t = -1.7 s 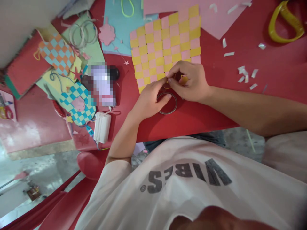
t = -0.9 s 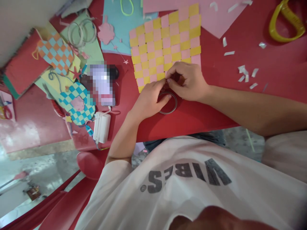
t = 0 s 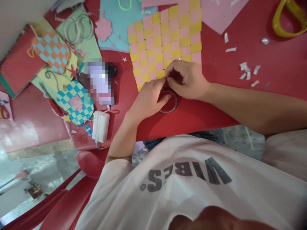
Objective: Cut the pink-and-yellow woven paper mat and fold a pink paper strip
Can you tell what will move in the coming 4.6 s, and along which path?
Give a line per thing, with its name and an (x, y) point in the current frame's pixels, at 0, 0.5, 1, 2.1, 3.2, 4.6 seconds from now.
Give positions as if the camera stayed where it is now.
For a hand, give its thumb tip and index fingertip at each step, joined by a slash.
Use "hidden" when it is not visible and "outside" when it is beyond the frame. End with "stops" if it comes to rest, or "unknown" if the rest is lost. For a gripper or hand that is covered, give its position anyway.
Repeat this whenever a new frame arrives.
left hand: (170, 96)/(170, 81) (171, 96)/(172, 77) (172, 95)/(173, 73) stops

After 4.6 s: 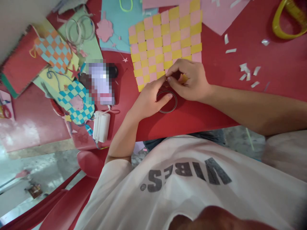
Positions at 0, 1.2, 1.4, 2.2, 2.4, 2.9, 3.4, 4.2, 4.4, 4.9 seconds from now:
left hand: (172, 96)/(173, 75) (167, 102)/(171, 66) (164, 104)/(173, 72) (156, 101)/(172, 76) (155, 101)/(174, 77) (149, 92)/(167, 72) (151, 91)/(170, 76) (156, 98)/(173, 74) (153, 95)/(172, 75) (155, 101)/(174, 78)
right hand: (166, 81)/(168, 79) (167, 81)/(168, 74) (169, 80)/(168, 76) (173, 78)/(170, 80) (173, 79)/(172, 82) (169, 76)/(167, 75) (169, 79)/(170, 80) (169, 77)/(169, 75) (172, 77)/(170, 74) (169, 83)/(173, 78)

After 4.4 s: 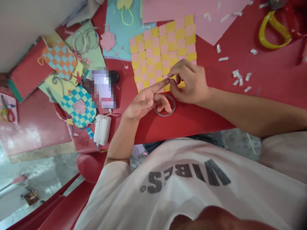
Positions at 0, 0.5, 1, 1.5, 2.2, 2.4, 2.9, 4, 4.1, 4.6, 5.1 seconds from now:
left hand: (152, 100)/(170, 81) (154, 104)/(172, 83) (158, 106)/(172, 81) (140, 90)/(160, 71) (158, 106)/(172, 86) (162, 105)/(173, 86) (137, 83)/(143, 61) (160, 94)/(159, 79) (159, 92)/(158, 79) (157, 90)/(157, 81) (165, 88)/(164, 79)
right hand: (170, 83)/(168, 79) (167, 88)/(171, 84) (168, 87)/(169, 84) (205, 30)/(202, 32) (172, 84)/(166, 86) (171, 87)/(168, 87) (176, 86)/(174, 87) (169, 84)/(160, 70) (175, 83)/(162, 71) (178, 84)/(164, 79) (176, 80)/(169, 78)

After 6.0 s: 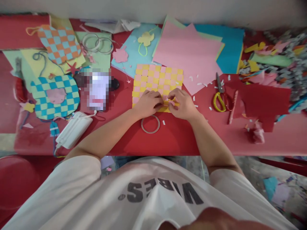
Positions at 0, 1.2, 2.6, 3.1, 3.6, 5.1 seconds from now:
right hand: (170, 104)/(168, 99) (168, 110)/(168, 111) (166, 106)/(164, 106) (166, 106)/(163, 106) (168, 104)/(164, 95) (171, 99)/(164, 99)

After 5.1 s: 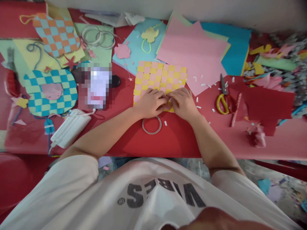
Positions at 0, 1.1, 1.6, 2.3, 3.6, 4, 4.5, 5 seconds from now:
pink-and-yellow woven paper mat: (160, 85) (160, 85) (160, 85) (163, 85) (168, 84) (171, 85) (172, 85) (181, 81)
left hand: (164, 106)/(164, 106) (163, 106)/(166, 105) (164, 106)/(164, 105) (163, 106)/(164, 105) (163, 102)/(165, 99) (165, 107)/(165, 102) (164, 104)/(166, 100) (164, 104)/(167, 98)
right hand: (175, 100)/(167, 99) (183, 92)/(183, 80) (181, 94)/(183, 86) (185, 96)/(182, 91) (194, 89)/(190, 90) (195, 92)/(191, 90) (192, 94)/(189, 93) (202, 95)/(200, 95)

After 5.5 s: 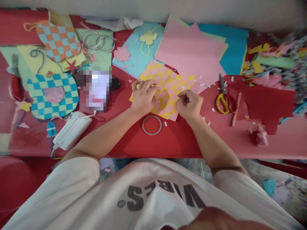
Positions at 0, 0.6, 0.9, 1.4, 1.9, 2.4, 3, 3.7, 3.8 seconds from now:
pink-and-yellow woven paper mat: (163, 89) (174, 86) (184, 77) (183, 77) (174, 75) (159, 79) stops
thin white tape roll: (152, 125) (152, 125) (152, 125) (152, 125) (152, 125) (152, 126) (166, 101) (176, 98) (176, 97)
left hand: (155, 95)/(159, 90) (158, 91)/(150, 79) (153, 87)/(149, 81) (165, 95)/(166, 87) (147, 86)/(153, 73) (135, 73)/(130, 64) (160, 107)/(162, 89) (164, 115)/(169, 109) (162, 112)/(167, 102)
right hand: (181, 100)/(178, 98) (197, 88)/(192, 88) (220, 84)/(218, 84) (211, 86)/(211, 87) (186, 101)/(185, 98) (153, 134)/(154, 125) (165, 113)/(166, 112) (164, 108)/(165, 108) (163, 107)/(166, 108)

